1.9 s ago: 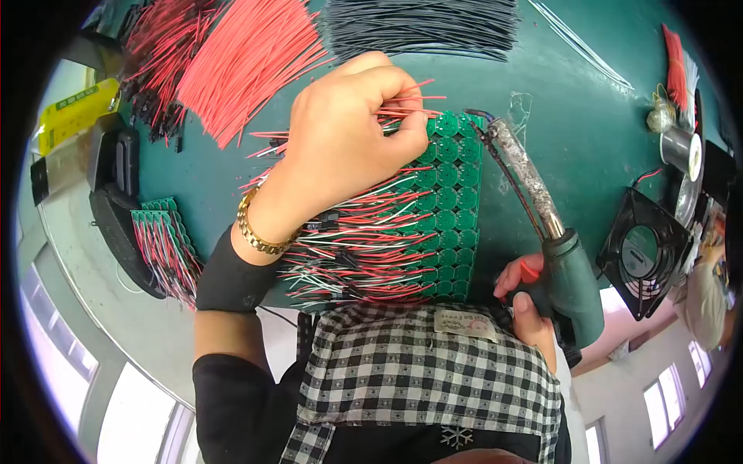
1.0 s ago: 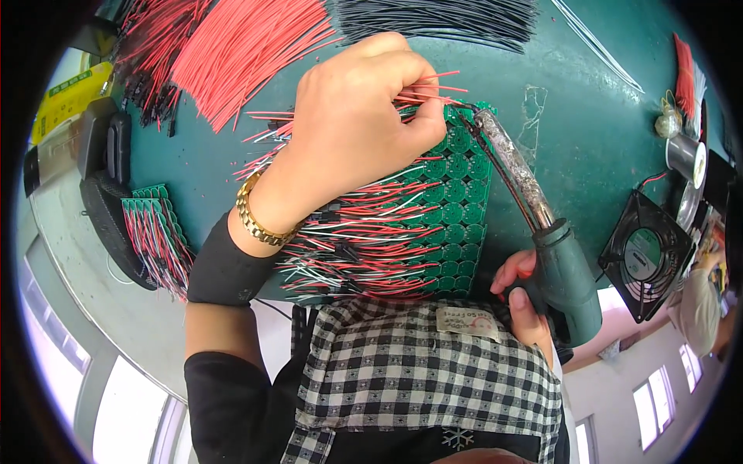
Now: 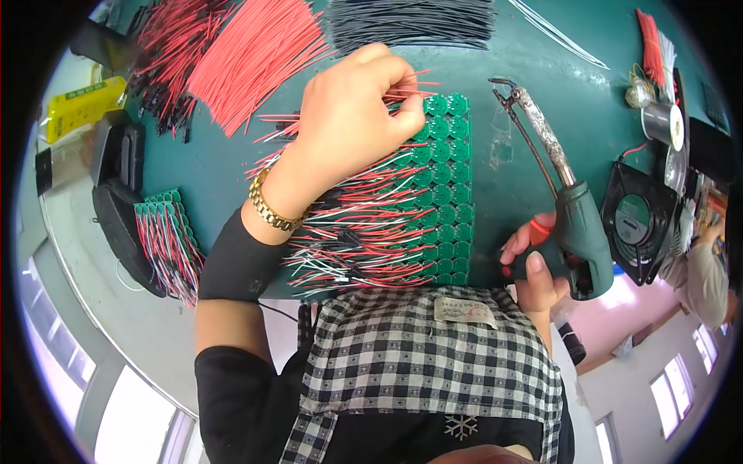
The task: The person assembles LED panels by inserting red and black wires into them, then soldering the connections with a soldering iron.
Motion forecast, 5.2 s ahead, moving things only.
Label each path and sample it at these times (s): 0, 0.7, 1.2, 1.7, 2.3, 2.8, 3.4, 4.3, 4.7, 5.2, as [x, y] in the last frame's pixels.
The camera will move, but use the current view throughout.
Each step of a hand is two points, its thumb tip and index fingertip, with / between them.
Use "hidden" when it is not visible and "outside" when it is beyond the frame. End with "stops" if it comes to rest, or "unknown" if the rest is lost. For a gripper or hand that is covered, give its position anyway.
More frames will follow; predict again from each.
green soldering gun: [572, 193] [520, 211] [511, 207] [552, 221] [509, 201] [536, 215] [537, 227] [508, 214] [521, 219] [546, 236]
small bunch of red wires: [401, 89] [405, 111] [406, 111] [408, 108] [409, 104] [409, 104] [404, 101] [407, 127] [407, 124] [413, 118]
left hand: [411, 101]/[403, 93] [415, 120]/[407, 113] [412, 118]/[406, 112] [415, 117]/[409, 112] [416, 114]/[410, 106] [416, 114]/[410, 106] [411, 111]/[408, 104] [414, 134]/[409, 129] [416, 130]/[410, 124] [420, 119]/[414, 114]
right hand: [530, 256]/[539, 214] [490, 281]/[496, 237] [488, 270]/[489, 262] [513, 286]/[521, 239] [481, 267]/[482, 255] [490, 275]/[495, 252] [499, 287]/[509, 243] [483, 276]/[485, 261] [482, 280]/[488, 261] [508, 289]/[519, 250]

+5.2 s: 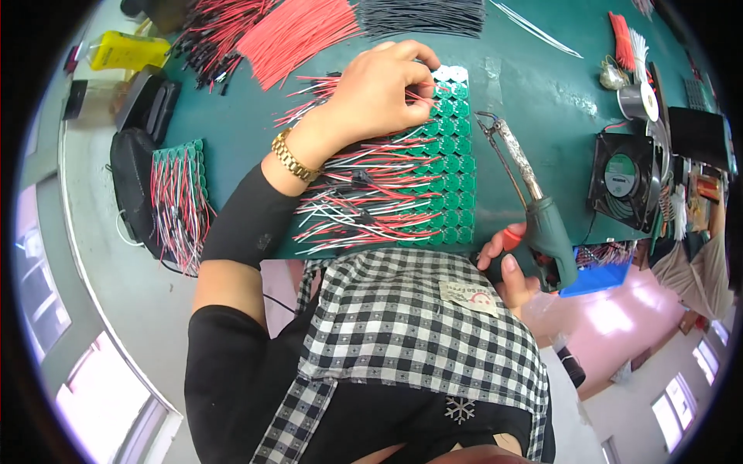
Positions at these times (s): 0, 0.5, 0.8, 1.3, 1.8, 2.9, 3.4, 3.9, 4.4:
green soldering gun: [540, 205] [520, 198] [524, 194] [505, 179] [496, 172] [524, 219] [507, 208] [490, 196] [500, 211]
small bunch of red wires: [416, 96] [421, 87] [415, 104] [417, 101] [417, 101] [407, 95] [412, 114] stops
left hand: [421, 98]/[417, 93] [430, 90]/[440, 77] [424, 104]/[419, 99] [420, 100]/[414, 98] [420, 100]/[414, 98] [413, 96]/[412, 91] [415, 114]/[410, 111] stops
right hand: [506, 259]/[515, 223] [489, 251]/[497, 214] [488, 247]/[500, 213] [479, 236]/[486, 219] [471, 230]/[477, 221] [487, 262]/[500, 221] [479, 256]/[482, 217] [468, 247]/[467, 233] [468, 251]/[467, 242]

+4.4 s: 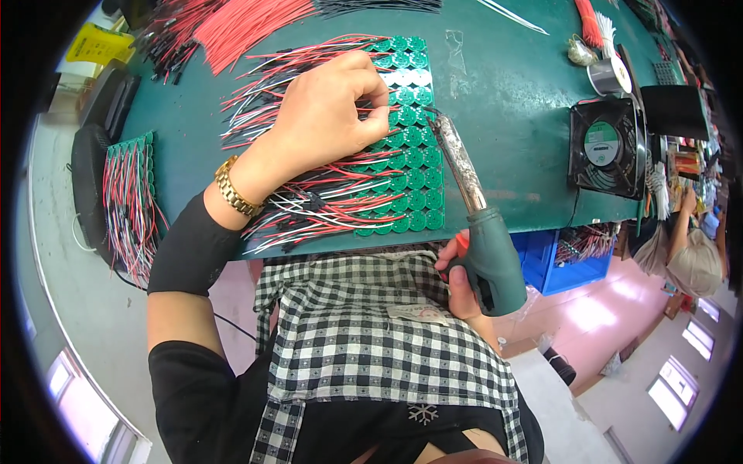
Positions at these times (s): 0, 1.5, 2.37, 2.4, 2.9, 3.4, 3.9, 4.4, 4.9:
green soldering gun: [483, 216] [488, 235] [481, 235] [480, 234] [488, 237] [501, 230] [492, 225] [491, 235] [492, 240]
small bunch of red wires: [371, 109] [373, 124] [377, 129] [376, 129] [382, 130] [384, 124] hidden hidden hidden
small bunch of red wires: hidden hidden hidden hidden hidden hidden [291, 3] outside [340, 5]
left hand: [376, 108]/[370, 103] [387, 122]/[386, 118] [382, 130]/[381, 127] [382, 130]/[381, 127] [386, 131]/[384, 128] [387, 127]/[384, 122] [294, 10]/[283, 9] outside [348, 15]/[349, 14]
right hand: [448, 265]/[446, 254] [453, 284]/[458, 254] [450, 282]/[450, 261] [449, 280]/[446, 266] [449, 284]/[447, 262] [466, 282]/[473, 244] [464, 275]/[472, 246] [461, 281]/[470, 253] [462, 283]/[463, 265]

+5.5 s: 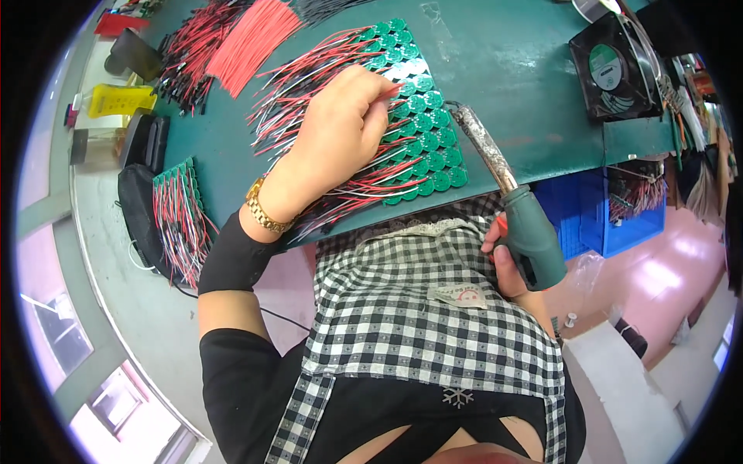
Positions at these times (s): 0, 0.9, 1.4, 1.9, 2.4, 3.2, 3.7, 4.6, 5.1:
green soldering gun: [515, 195] [523, 211] [504, 199] [516, 201] [533, 201] [536, 216] [520, 216] [537, 215] [541, 210]
small bunch of red wires: [387, 93] [389, 115] [393, 112] [394, 112] [394, 111] [405, 131] [408, 128] [406, 130] [381, 92]
left hand: [383, 95]/[391, 86] [399, 117]/[399, 112] [401, 123]/[397, 117] [402, 125]/[398, 117] [401, 123]/[397, 118] [409, 134]/[406, 127] [407, 138]/[407, 133] [409, 142]/[404, 138] [375, 103]/[380, 95]
right hand: [489, 244]/[488, 235] [496, 259]/[494, 245] [488, 253]/[486, 235] [489, 255]/[487, 242] [503, 258]/[504, 221] [509, 267]/[511, 235] [499, 268]/[495, 252] [511, 268]/[509, 236] [513, 268]/[518, 224]

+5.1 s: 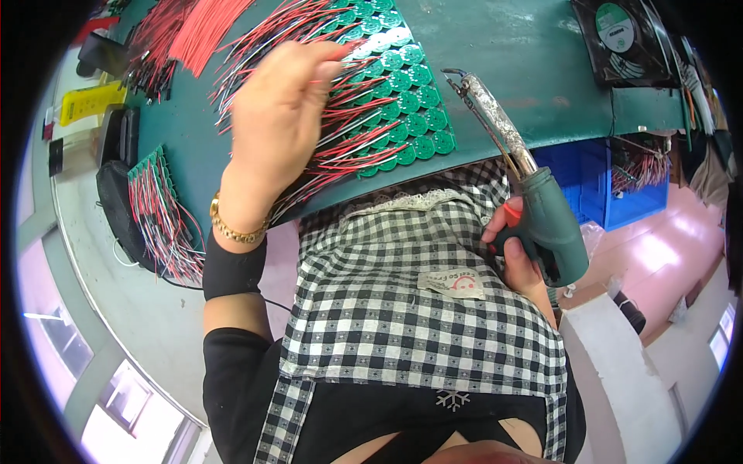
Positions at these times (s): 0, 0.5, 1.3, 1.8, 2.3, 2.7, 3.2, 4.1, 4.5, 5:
green soldering gun: [534, 180] [527, 204] [512, 202] [532, 198] [546, 201] [549, 219] [530, 218] [543, 212] [547, 202] [549, 182]
small bunch of red wires: [340, 51] [375, 118] [370, 125] [369, 121] [376, 119] [383, 143] [384, 143] [387, 142] outside hidden
left hand: [333, 64]/[340, 55] [378, 125]/[376, 118] [376, 129]/[372, 126] [375, 122]/[369, 122] [385, 126]/[381, 115] [388, 143]/[389, 137] [384, 144]/[383, 138] [376, 148]/[382, 138] outside outside
right hand: [505, 246]/[508, 195] [507, 259]/[501, 234] [494, 258]/[491, 234] [507, 262]/[508, 208] [517, 264]/[522, 209] [530, 279]/[518, 236] [513, 274]/[507, 250] [517, 269]/[508, 233] [528, 260]/[530, 219] [530, 246]/[528, 203]

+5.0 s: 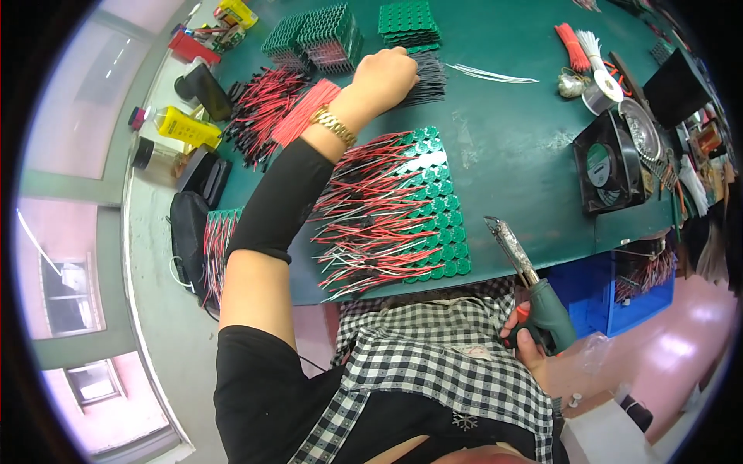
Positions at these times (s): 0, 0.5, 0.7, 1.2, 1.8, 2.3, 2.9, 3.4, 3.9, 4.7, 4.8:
green soldering gun: [537, 288] [540, 280] [537, 273] [543, 260] [515, 190] [513, 197] [501, 206] [506, 210] [531, 216] [511, 218] [504, 219]
small bunch of black wires: [418, 72] [415, 35] [416, 31] [404, 74] [389, 133] [397, 143] [402, 145] [403, 144] [404, 145] [410, 160] [410, 160]
left hand: [412, 77]/[408, 71] [411, 46]/[406, 45] [405, 38]/[406, 36] [440, 122]/[436, 120] [397, 136]/[393, 130] [407, 150]/[404, 145] [405, 153]/[402, 148] [407, 150]/[405, 150] [407, 152]/[403, 147] [414, 168]/[409, 163] [414, 167]/[409, 162]
right hand: [520, 332]/[523, 304] [522, 325]/[523, 297] [517, 322]/[522, 290] [524, 313]/[522, 279] [506, 256]/[503, 221] [497, 256]/[498, 229] [480, 265]/[491, 242] [478, 273]/[490, 248] [504, 274]/[515, 243] [498, 275]/[499, 253] [494, 277]/[493, 262]

